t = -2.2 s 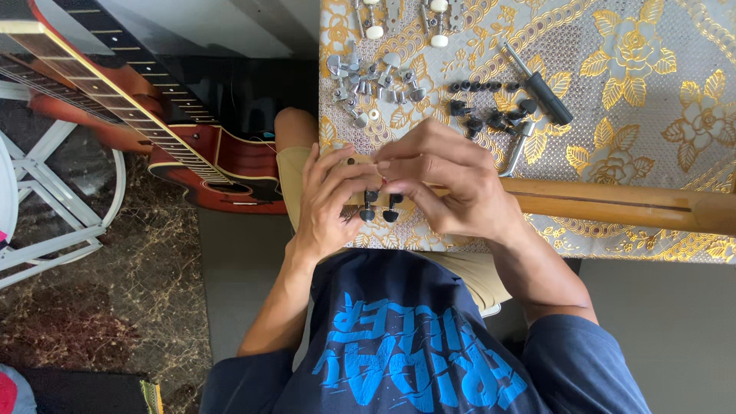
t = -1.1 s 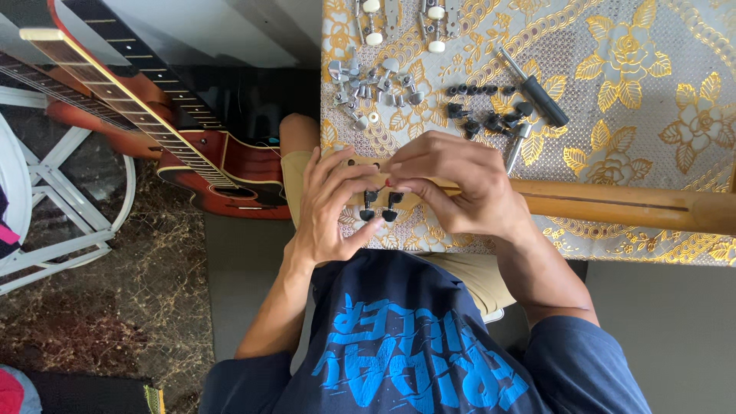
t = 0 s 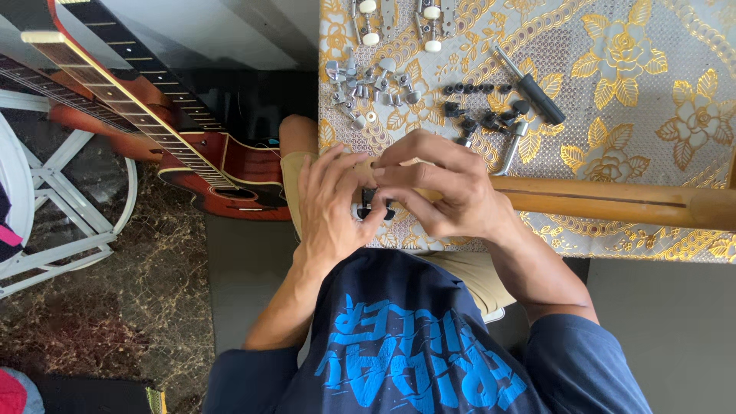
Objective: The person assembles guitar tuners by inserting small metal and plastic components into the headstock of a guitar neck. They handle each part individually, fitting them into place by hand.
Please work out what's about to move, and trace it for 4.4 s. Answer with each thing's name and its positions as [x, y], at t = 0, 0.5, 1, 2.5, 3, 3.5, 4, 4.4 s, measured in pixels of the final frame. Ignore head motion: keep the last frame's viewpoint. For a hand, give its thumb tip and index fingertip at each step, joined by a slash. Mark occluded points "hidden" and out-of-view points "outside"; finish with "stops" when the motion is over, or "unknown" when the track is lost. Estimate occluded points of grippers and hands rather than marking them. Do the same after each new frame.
left hand: [375, 197]/[371, 191] [376, 197]/[370, 190] [374, 198]/[368, 192] [374, 198]/[368, 193] [380, 197]/[370, 191] [377, 220]/[371, 188] [378, 221]/[373, 189] [382, 230]/[373, 187]
right hand: [379, 188]/[373, 183] [371, 180]/[372, 170] [371, 178]/[361, 167] [374, 173]/[369, 174] [374, 182]/[375, 170] [371, 176]/[367, 169] [372, 178]/[363, 177] [387, 175]/[383, 163]

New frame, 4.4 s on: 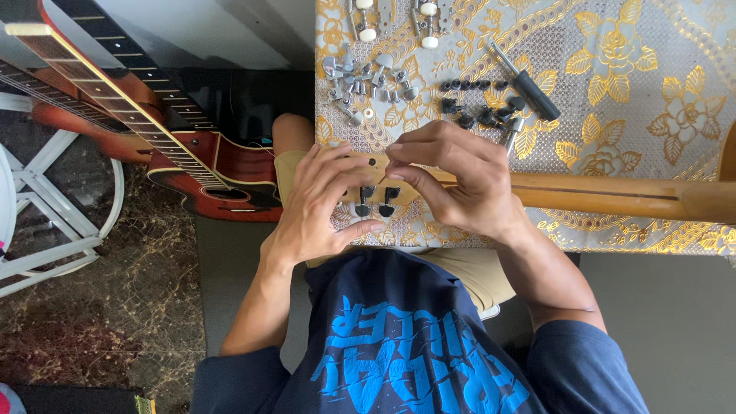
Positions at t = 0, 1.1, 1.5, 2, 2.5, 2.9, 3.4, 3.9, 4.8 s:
small red-handled screwdriver: [389, 169] [378, 169] [377, 169] [373, 177] [373, 175] [370, 175] [369, 175] [378, 173] [379, 174]
left hand: [382, 227]/[373, 183] [381, 209]/[373, 186] [382, 209]/[372, 188] [375, 198]/[370, 188] [374, 193]/[368, 188] [375, 190]/[370, 188] [374, 191]/[367, 188] [371, 200]/[368, 187] [375, 199]/[370, 190]
right hand: [390, 168]/[387, 156] [376, 167]/[375, 157] [374, 161]/[373, 151] [370, 180]/[366, 170] [370, 172]/[361, 166] [369, 172]/[361, 171] [366, 173]/[364, 164] [374, 175]/[362, 164] [375, 178]/[371, 166]

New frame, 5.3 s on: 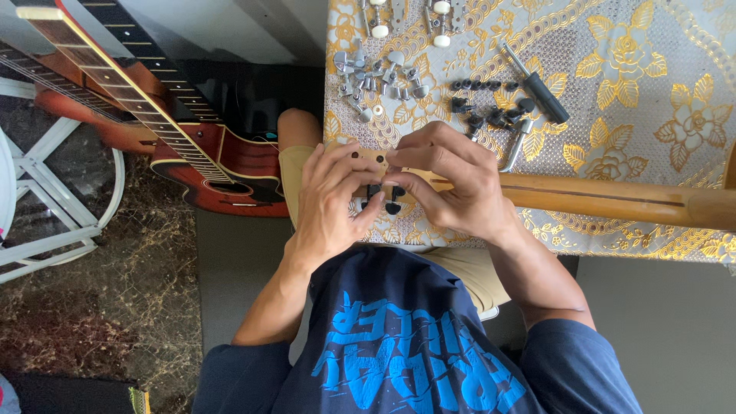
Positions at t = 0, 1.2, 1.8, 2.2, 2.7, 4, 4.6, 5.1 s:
small red-handled screwdriver: [390, 171] [392, 171] [396, 165] [391, 168] [390, 169] [408, 176] [431, 148] [499, 193]
black guitar tuner: [370, 195] [370, 195] [370, 195] [370, 195] [370, 195] [378, 203] [380, 210] [384, 212]
left hand: [382, 194]/[379, 188] [381, 188]/[376, 186] [380, 186]/[375, 185] [383, 189]/[374, 185] [381, 194]/[372, 187] [387, 201]/[383, 191] [389, 206]/[393, 198] [397, 211]/[396, 200]
right hand: [390, 174]/[387, 160] [394, 166]/[384, 167] [389, 167]/[386, 157] [391, 164]/[386, 162] [392, 169]/[382, 157] [400, 178]/[404, 162] [435, 130]/[456, 105] [457, 178]/[453, 185]

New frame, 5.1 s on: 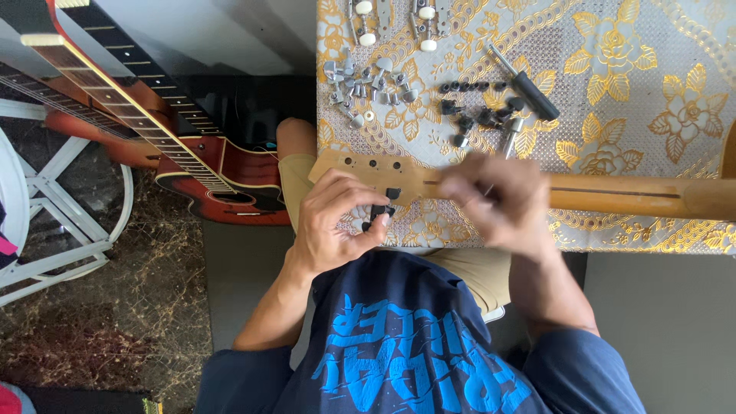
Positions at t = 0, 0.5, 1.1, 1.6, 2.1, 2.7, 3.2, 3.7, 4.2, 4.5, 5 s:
small red-handled screwdriver: [485, 193] [508, 197] [518, 199] hidden hidden hidden [448, 152] [416, 161] [412, 163] [412, 168] [407, 172]
black guitar tuner: [375, 216] [406, 221] [416, 216] [459, 160] [455, 144] [450, 125] stops
left hand: [388, 215]/[387, 205] [417, 224]/[415, 212] [419, 228]/[420, 211] [407, 205]/[409, 177] [365, 200]/[369, 184] [358, 198]/[363, 189] [407, 221]/[400, 180] [409, 214]/[397, 158] [409, 215]/[399, 163] [408, 215]/[397, 162] [401, 216]/[404, 173]
right hand: [444, 180]/[440, 187] [442, 226]/[425, 221] [443, 223]/[432, 224] [483, 160]/[481, 158] [448, 127]/[452, 142] [448, 114]/[455, 111] [441, 162]/[433, 143] [405, 169]/[399, 156] [401, 170]/[392, 157] [398, 173]/[385, 160] [407, 178]/[404, 167]

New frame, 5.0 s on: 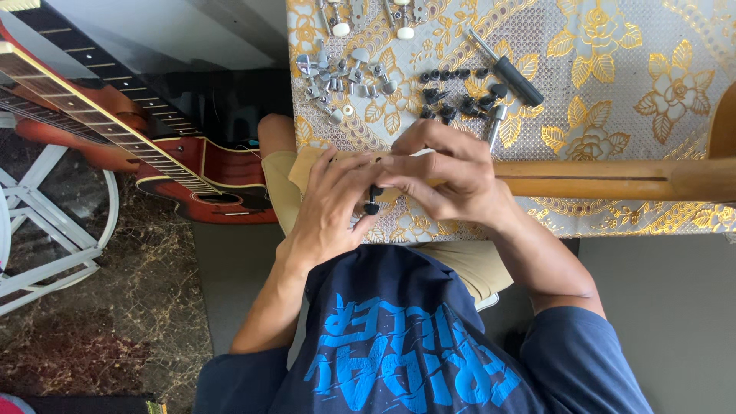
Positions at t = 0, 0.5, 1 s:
left hand: [386, 213]/[385, 170] [394, 199]/[383, 170] [392, 192]/[380, 167]

